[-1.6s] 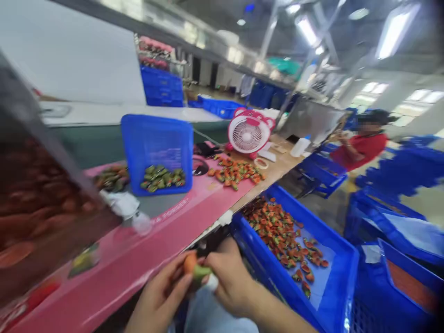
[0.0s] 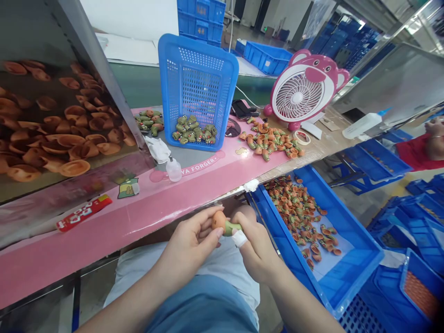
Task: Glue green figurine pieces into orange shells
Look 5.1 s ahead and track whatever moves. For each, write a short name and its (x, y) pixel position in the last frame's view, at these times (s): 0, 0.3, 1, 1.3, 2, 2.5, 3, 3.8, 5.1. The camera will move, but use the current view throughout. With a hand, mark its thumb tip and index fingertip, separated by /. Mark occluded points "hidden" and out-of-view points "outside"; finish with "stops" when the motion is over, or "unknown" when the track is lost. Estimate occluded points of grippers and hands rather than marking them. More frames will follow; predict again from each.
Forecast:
green figurine in orange shell: (225, 224) (224, 223) (227, 229) (220, 232) (223, 238) (223, 234) (224, 229) (229, 222) hidden
left hand: (225, 227)/(225, 210) (223, 230)/(225, 208) (216, 239)/(221, 225) (211, 234)/(213, 239) (218, 237)/(216, 247) (218, 234)/(222, 237) (218, 230)/(222, 235) (222, 224)/(226, 229) (27, 226)/(45, 207)
right hand: (234, 230)/(236, 238) (232, 230)/(231, 235) (239, 221)/(237, 240) (236, 234)/(232, 241) (228, 245)/(226, 232) (228, 240)/(227, 227) (229, 235)/(227, 224) (234, 231)/(230, 219) (187, 185)/(201, 166)

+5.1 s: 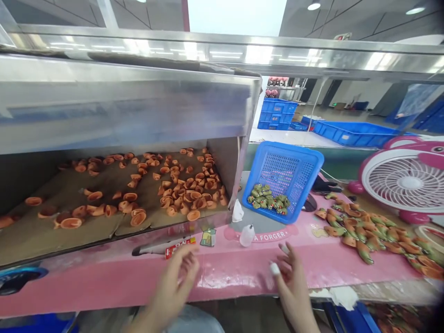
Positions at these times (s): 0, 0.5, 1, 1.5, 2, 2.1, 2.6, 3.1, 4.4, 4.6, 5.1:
small clear glue bottle: (247, 236) (250, 235) (275, 254) outside outside outside outside outside outside outside outside
orange shell: hidden hidden (211, 233) outside outside outside outside outside outside outside outside
right hand: (276, 265)/(288, 246) (251, 243)/(259, 232) (278, 261)/(279, 249) outside unknown

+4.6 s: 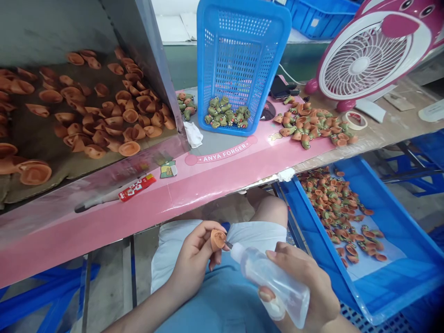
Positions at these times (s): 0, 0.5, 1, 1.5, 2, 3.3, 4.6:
small clear glue bottle: (272, 281) (274, 282) (271, 281) (267, 283) (268, 284) (271, 275) (266, 272)
right hand: (266, 281)/(271, 257) (268, 284)/(274, 256) (266, 284)/(273, 258) (264, 284)/(268, 260) (265, 289)/(266, 264) (267, 276)/(271, 255) (261, 271)/(266, 252)

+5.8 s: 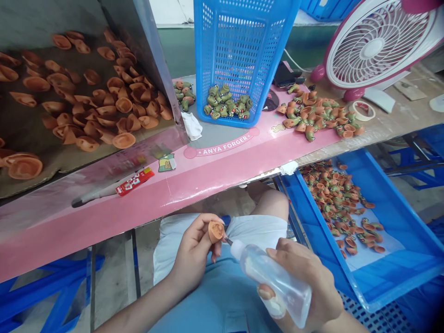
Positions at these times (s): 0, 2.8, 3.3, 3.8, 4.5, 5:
small clear glue bottle: (273, 279) (202, 152) stops
orange shell: (216, 231) hidden hidden (179, 201) (189, 206) (189, 211)
green figurine piece: hidden hidden hidden (246, 134) (203, 196) (187, 212)
handful of green figurine pieces: hidden (225, 100) (233, 133) (237, 139) stops
right hand: (269, 281)/(273, 255) (219, 111)/(213, 98) (235, 143)/(234, 120) (248, 146)/(244, 140) (211, 205)/(196, 187) (196, 220)/(187, 206)

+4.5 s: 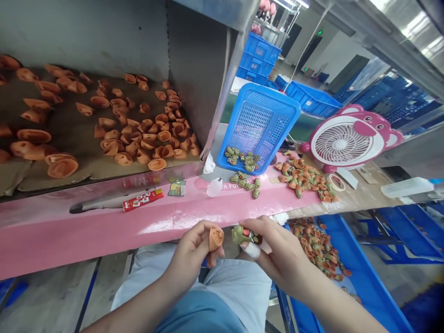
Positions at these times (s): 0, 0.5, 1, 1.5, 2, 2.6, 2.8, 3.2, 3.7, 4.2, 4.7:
orange shell: (216, 239) (214, 244) (216, 247) (218, 248) (220, 253) (226, 254) (228, 254) (232, 262) (232, 267) (228, 257) (231, 259)
green figurine piece: (244, 235) (227, 245) (226, 248) (227, 250) (230, 255) (237, 257) (240, 259) (244, 267) (244, 270) (240, 262) (244, 260)
left hand: (219, 233)/(220, 237) (217, 240)/(219, 243) (217, 240)/(221, 243) (217, 245)/(222, 249) (221, 250)/(225, 255) (224, 242)/(228, 265) (228, 242)/(230, 267) (231, 249)/(233, 277) (232, 253)/(232, 281) (227, 242)/(233, 268) (226, 261)/(232, 261)
right hand: (248, 244)/(241, 227) (233, 254)/(227, 240) (232, 257)/(226, 243) (234, 258)/(227, 247) (233, 265)/(229, 252) (244, 265)/(236, 250) (248, 266)/(239, 253) (248, 277)/(245, 261) (246, 280)/(245, 265) (241, 272)/(239, 257) (246, 257)/(248, 267)

